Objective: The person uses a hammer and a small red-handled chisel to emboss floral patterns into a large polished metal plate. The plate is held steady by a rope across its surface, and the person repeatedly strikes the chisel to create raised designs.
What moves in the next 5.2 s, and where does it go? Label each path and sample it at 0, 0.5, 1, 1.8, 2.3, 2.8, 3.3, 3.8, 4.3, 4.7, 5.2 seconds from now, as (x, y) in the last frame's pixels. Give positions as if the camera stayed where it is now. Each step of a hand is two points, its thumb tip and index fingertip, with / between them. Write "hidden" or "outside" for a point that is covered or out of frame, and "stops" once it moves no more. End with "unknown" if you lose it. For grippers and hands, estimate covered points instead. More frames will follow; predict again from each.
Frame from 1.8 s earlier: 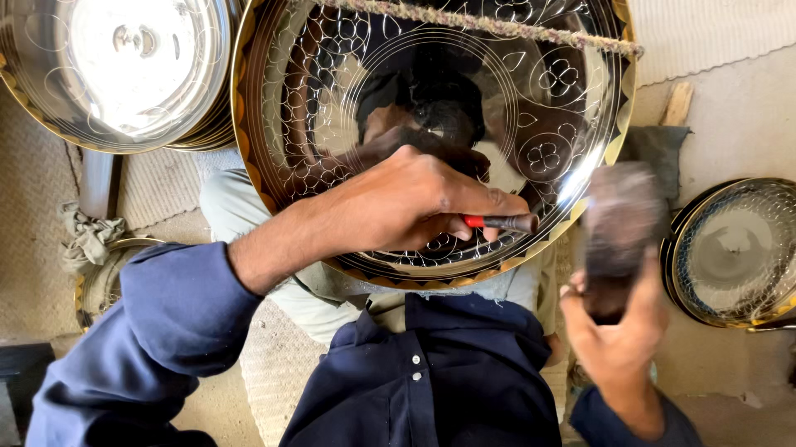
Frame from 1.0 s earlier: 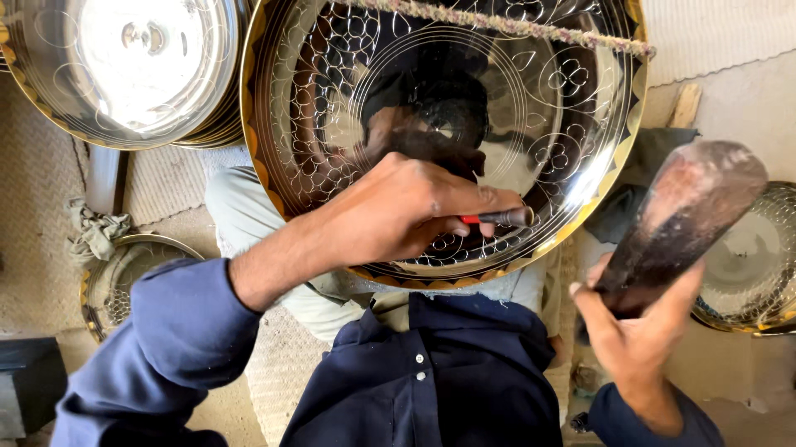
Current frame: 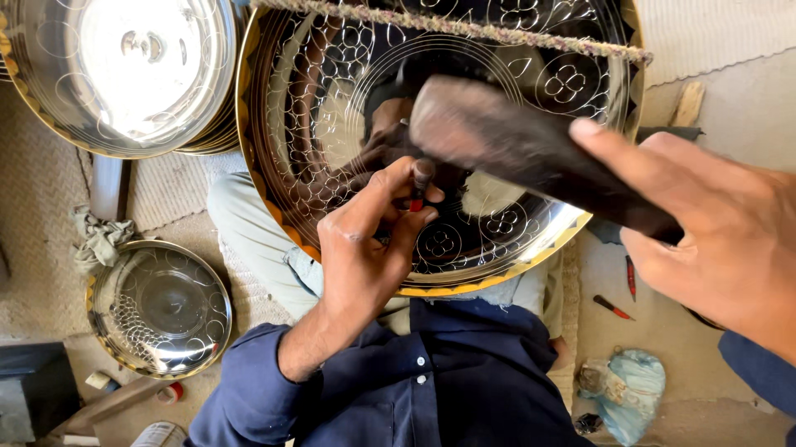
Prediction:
small red-handled chisel: (419, 189) (456, 196) (493, 227) (481, 217) (454, 193) (486, 230) (490, 274) (462, 218) (420, 211) (403, 214) (453, 211)
dark wooden mallet: (541, 155) (758, 232) (608, 243) (596, 218) (727, 251) (641, 219) (565, 291) (717, 253) (566, 173) (518, 185) (675, 306)
left hand: (423, 209)/(419, 156) (438, 210)/(465, 170) (466, 238)/(518, 209) (447, 229)/(501, 194) (439, 217)/(459, 165) (455, 242)/(509, 213) (460, 276)/(529, 271) (444, 242)/(474, 192) (421, 228)/(424, 187) (417, 231)/(394, 201) (448, 242)/(469, 188)
right hand: (629, 217)/(585, 123) (672, 238)/(695, 229) (583, 287)/(654, 235) (594, 273)/(652, 219) (642, 247)/(714, 213) (588, 284)/(665, 213) (566, 313)/(603, 295) (626, 271)/(755, 220) (624, 233)/(627, 144) (622, 243)/(565, 166) (559, 276)/(666, 251)

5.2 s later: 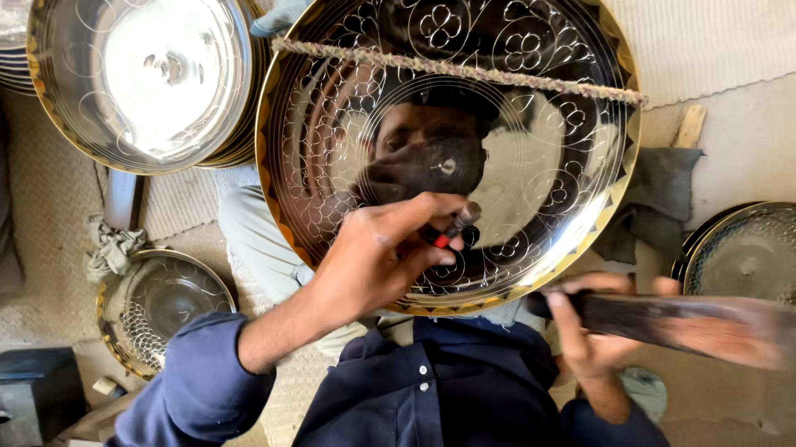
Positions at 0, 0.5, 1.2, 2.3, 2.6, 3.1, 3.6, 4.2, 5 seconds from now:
small red-handled chisel: (454, 228) (484, 269) (474, 250) (484, 269) (484, 301) (449, 233) (412, 227) (459, 250) (484, 294)
dark wooden mallet: (672, 323) (688, 342) (567, 270) (583, 295) (562, 325) (672, 240) (560, 187) (570, 262) (575, 350)
left hand: (449, 257)/(469, 207) (466, 281)/(522, 255) (441, 263)/(495, 226) (450, 282)/(505, 256) (447, 303)/(513, 297) (436, 258)/(458, 210) (415, 256)/(405, 210) (434, 272)/(469, 234) (459, 303)/(521, 288)
right hand: (559, 290)/(663, 269) (588, 345)/(694, 333) (580, 324)/(618, 266) (560, 337)/(609, 282) (551, 343)/(595, 325) (610, 302)/(695, 242) (612, 262)/(589, 166) (582, 313)/(608, 250) (555, 364)/(615, 339)

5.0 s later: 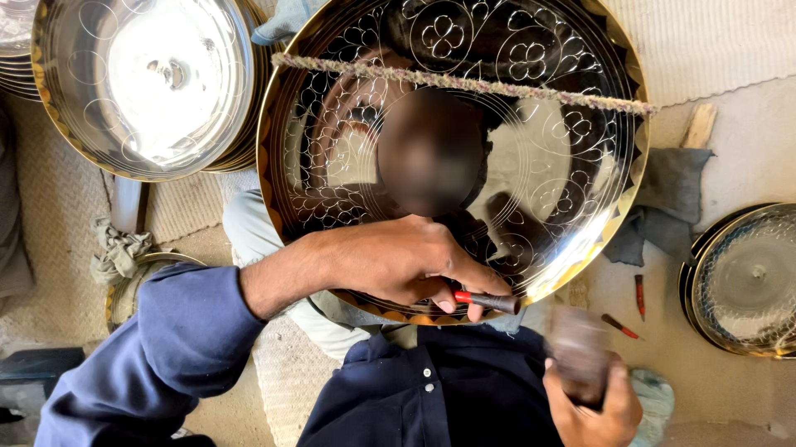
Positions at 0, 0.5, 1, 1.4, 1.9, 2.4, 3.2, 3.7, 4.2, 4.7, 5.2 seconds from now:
small red-handled chisel: (485, 300) (484, 293) (434, 236) (406, 234) (465, 260) (477, 285) (473, 326) (481, 268) (366, 249) (369, 258) (406, 245)
dark wooden mallet: (578, 354) (645, 323) (551, 244) (552, 195) (647, 253) (549, 306) (617, 387) (596, 317) (568, 236) (487, 231) (525, 240)
left hand: (459, 309)/(523, 295) (449, 295)/(508, 284) (427, 260)/(443, 208) (415, 265)/(398, 218) (441, 284)/(478, 240) (449, 296)/(505, 272) (437, 327)/(500, 330) (448, 279)/(503, 262) (388, 266)/(348, 226) (387, 268)/(349, 231) (410, 272)/(402, 221)
right hand: (558, 367)/(619, 344) (561, 357)/(621, 329) (609, 312)/(591, 231) (618, 270)/(565, 194) (621, 310)/(695, 247) (559, 353)/(604, 307) (547, 361)/(589, 351) (548, 343)/(592, 317) (616, 292)/(608, 253) (575, 259)/(505, 199) (610, 292)/(546, 209)

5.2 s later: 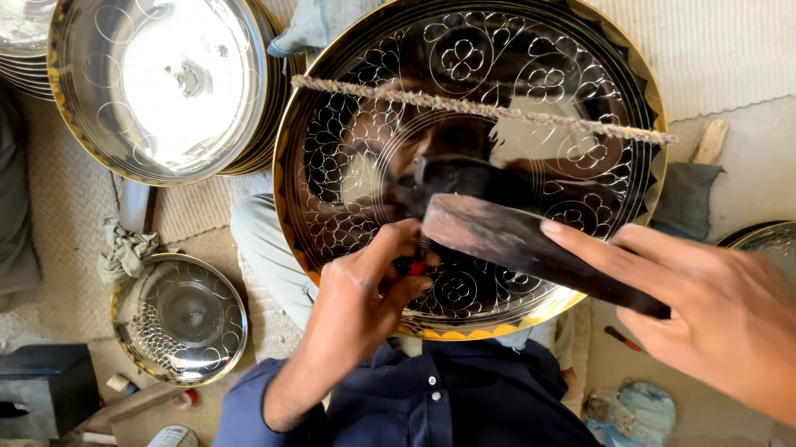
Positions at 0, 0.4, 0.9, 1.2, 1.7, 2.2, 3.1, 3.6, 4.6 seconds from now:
small red-handled chisel: (419, 255) (467, 272) (447, 259) (412, 248) (458, 260) (478, 275) (485, 281) (487, 303) (503, 221)
dark wooden mallet: (537, 251) (626, 292) (558, 266) (524, 228) (579, 266) (663, 288) (618, 308) (570, 314) (728, 276)
left hand: (422, 282)/(415, 230) (439, 296)/(487, 248) (432, 285)/(458, 232) (415, 269)/(407, 225) (454, 290)/(465, 240) (452, 301)/(496, 254) (455, 303)/(506, 268) (451, 315)/(509, 294) (493, 241)/(506, 193)
right hand: (621, 306)/(560, 221) (614, 355)/(672, 282) (609, 331)/(603, 258) (612, 279)/(554, 203) (593, 316)/(617, 246) (594, 349)/(658, 286) (586, 362)/(635, 299) (563, 362)/(602, 320) (606, 313)/(658, 303)

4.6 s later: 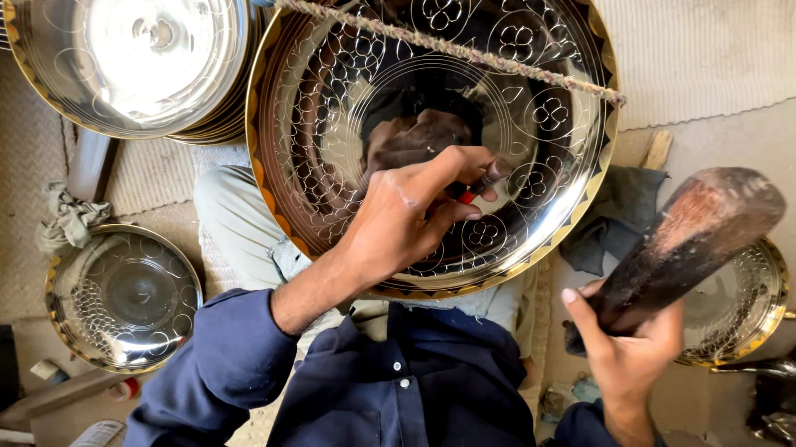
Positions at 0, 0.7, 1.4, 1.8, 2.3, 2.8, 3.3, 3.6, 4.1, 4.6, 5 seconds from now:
small red-handled chisel: (481, 184) (477, 193) (509, 208) (523, 250) (528, 231) (518, 227) (468, 198) (450, 192) (502, 216) (513, 263) (518, 227)
dark wooden mallet: (678, 251) (576, 189) (609, 215) (617, 281) (624, 286) (720, 293) (579, 199) (590, 159) (601, 240) (643, 304) (602, 299)
left hand: (471, 207)/(485, 154) (464, 206)/(486, 161) (472, 222)/(528, 180) (475, 242)/(564, 237) (483, 230)/(554, 218) (476, 236)/(547, 205) (451, 211)/(474, 163) (449, 208)/(453, 163) (455, 228)/(515, 193) (471, 255)/(548, 258) (471, 227)/(542, 216)
right hand: (571, 290)/(618, 279) (639, 260)/(659, 207) (621, 281)/(656, 203) (573, 308)/(647, 282) (561, 311)/(647, 297) (618, 310)/(733, 302) (634, 257)/(636, 192) (651, 248)/(632, 160) (629, 297)/(656, 235) (568, 316)/(631, 291) (568, 307)/(631, 300)

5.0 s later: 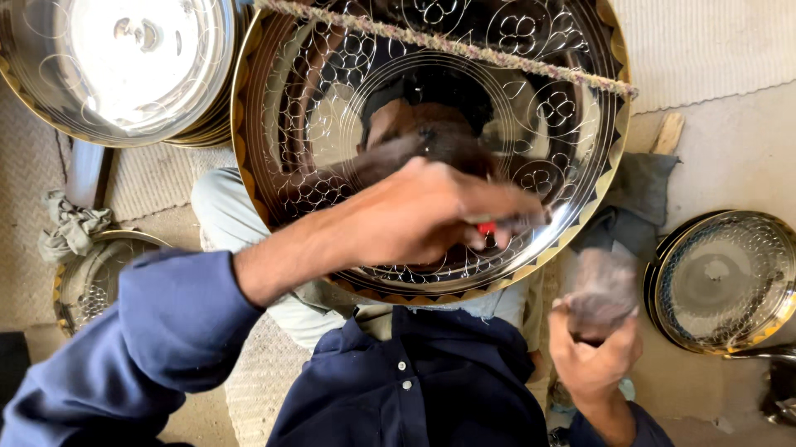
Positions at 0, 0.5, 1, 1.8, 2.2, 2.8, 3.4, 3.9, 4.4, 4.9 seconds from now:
small red-handled chisel: (510, 223) (498, 221) (436, 196) (481, 215) (499, 250) (495, 236) (479, 217) (432, 198) (398, 216) (416, 204)
dark wooden mallet: (601, 294) (600, 247) (583, 165) (623, 212) (644, 276) (578, 277) (608, 221) (589, 150) (483, 172) (539, 177)
left hand: (462, 224)/(535, 211) (463, 233)/(516, 199) (427, 210)/(435, 175) (441, 226)/(490, 192) (444, 239)/(530, 232) (453, 235)/(524, 222) (445, 235)/(495, 197) (422, 217)/(436, 173) (408, 216)/(386, 207) (421, 219)/(412, 181)
right hand: (566, 303)/(630, 295) (621, 299)/(647, 265) (622, 234)/(640, 139) (624, 269)/(653, 200) (583, 298)/(676, 263) (562, 305)/(622, 276) (611, 269)/(656, 213) (608, 225)/(638, 131) (613, 218)/(527, 141) (620, 224)/(573, 141)

